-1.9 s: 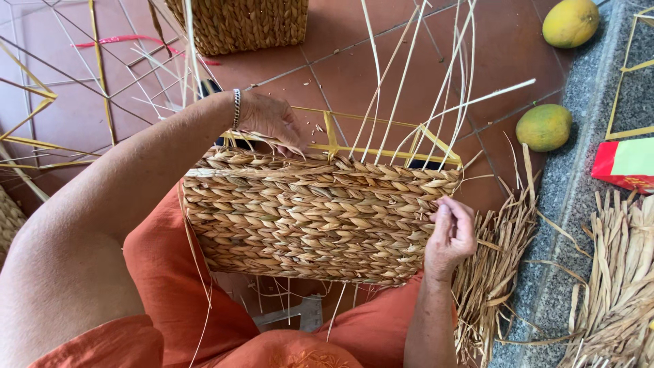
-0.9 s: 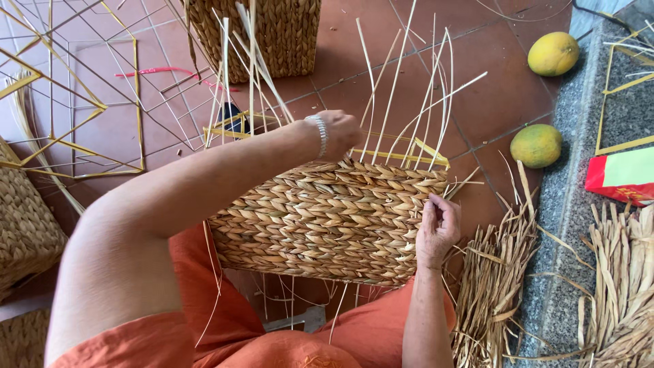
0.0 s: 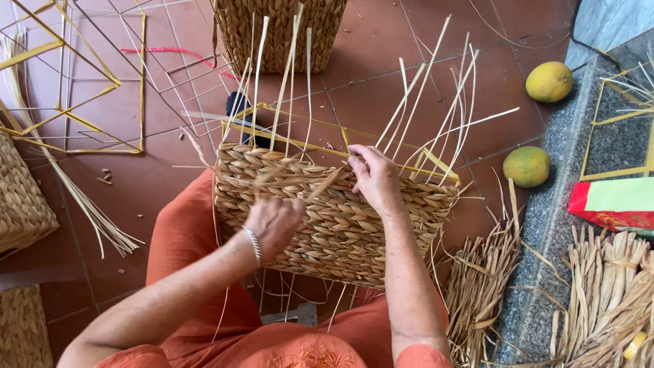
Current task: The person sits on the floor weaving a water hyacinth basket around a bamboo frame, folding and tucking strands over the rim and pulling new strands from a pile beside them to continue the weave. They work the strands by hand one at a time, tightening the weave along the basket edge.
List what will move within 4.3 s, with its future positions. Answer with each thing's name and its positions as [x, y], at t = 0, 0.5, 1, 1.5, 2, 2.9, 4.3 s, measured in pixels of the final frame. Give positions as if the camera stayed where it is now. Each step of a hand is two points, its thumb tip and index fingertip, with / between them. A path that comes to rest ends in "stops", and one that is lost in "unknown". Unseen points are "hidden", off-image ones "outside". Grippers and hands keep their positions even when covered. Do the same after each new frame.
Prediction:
partly woven water hyacinth basket: [329, 217] [328, 216] [327, 215] [327, 217] [328, 216] [327, 215] [250, 199]
left hand: [287, 215]/[291, 202] [269, 150]/[259, 149] [304, 176]/[315, 150] [305, 175]/[315, 166] [308, 167]/[314, 159] [296, 163]/[301, 147] [180, 143]/[185, 139]
right hand: [350, 161]/[350, 149] [344, 162]/[346, 160] [347, 165]/[346, 158] [350, 171]/[343, 158] [346, 166]/[345, 161] [334, 168]/[337, 163] [408, 261]/[411, 260]

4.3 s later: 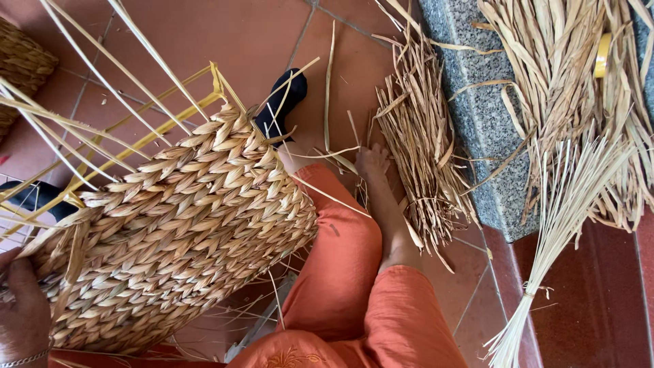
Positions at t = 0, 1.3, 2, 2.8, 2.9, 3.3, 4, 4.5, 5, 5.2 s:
partly woven water hyacinth basket: [169, 235] [203, 209] [203, 209] [201, 227] [206, 221] [211, 221] [226, 207] [212, 221] [229, 207] [225, 210]
dried water hyacinth strand: [358, 143] [216, 220] [226, 222] [75, 231] [100, 222] [102, 216] [130, 201] [111, 178] [69, 145] [50, 152]
left hand: [23, 278]/[25, 267] [158, 218]/[186, 193] [193, 219]/[203, 208] [42, 254]/[18, 256] [103, 214]/[79, 208] [168, 174]/[157, 164] [159, 217]/[150, 210] [78, 203]/[60, 196] [113, 150]/[99, 139] [87, 167]/[95, 166]
right hand: [355, 149]/[359, 144] [281, 249]/[272, 251] [266, 236]/[255, 234] [172, 148]/[166, 136] [175, 151]/[172, 142] [182, 173]/[175, 170] [172, 141]/[164, 149] [174, 171]/[161, 161] [169, 153]/[163, 148] [170, 151]/[164, 146]

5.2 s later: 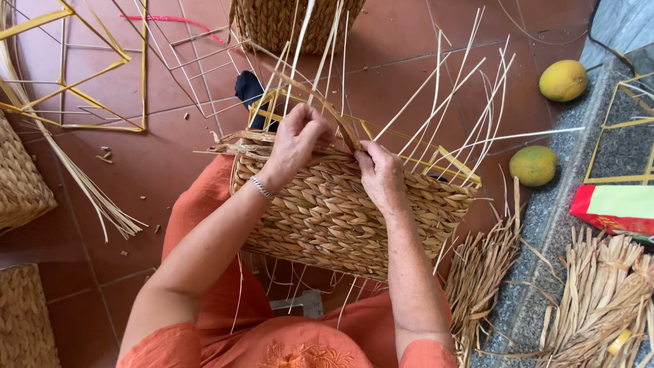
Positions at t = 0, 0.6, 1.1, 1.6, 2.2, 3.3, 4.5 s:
dried water hyacinth strand: [312, 94] [302, 123] [312, 131] [304, 147] [300, 149] [298, 139] [299, 115]
left hand: [323, 120]/[322, 122] [304, 133]/[316, 146] [301, 140]/[328, 110] [286, 146]/[292, 140] [311, 185]/[314, 172] [303, 164]/[318, 147] [334, 134]/[330, 133]
right hand: [357, 153]/[356, 147] [350, 153]/[350, 145] [343, 151]/[346, 153] [347, 145]/[354, 146] [343, 146]/[342, 146] [341, 152]/[344, 148] [350, 148]/[351, 143]

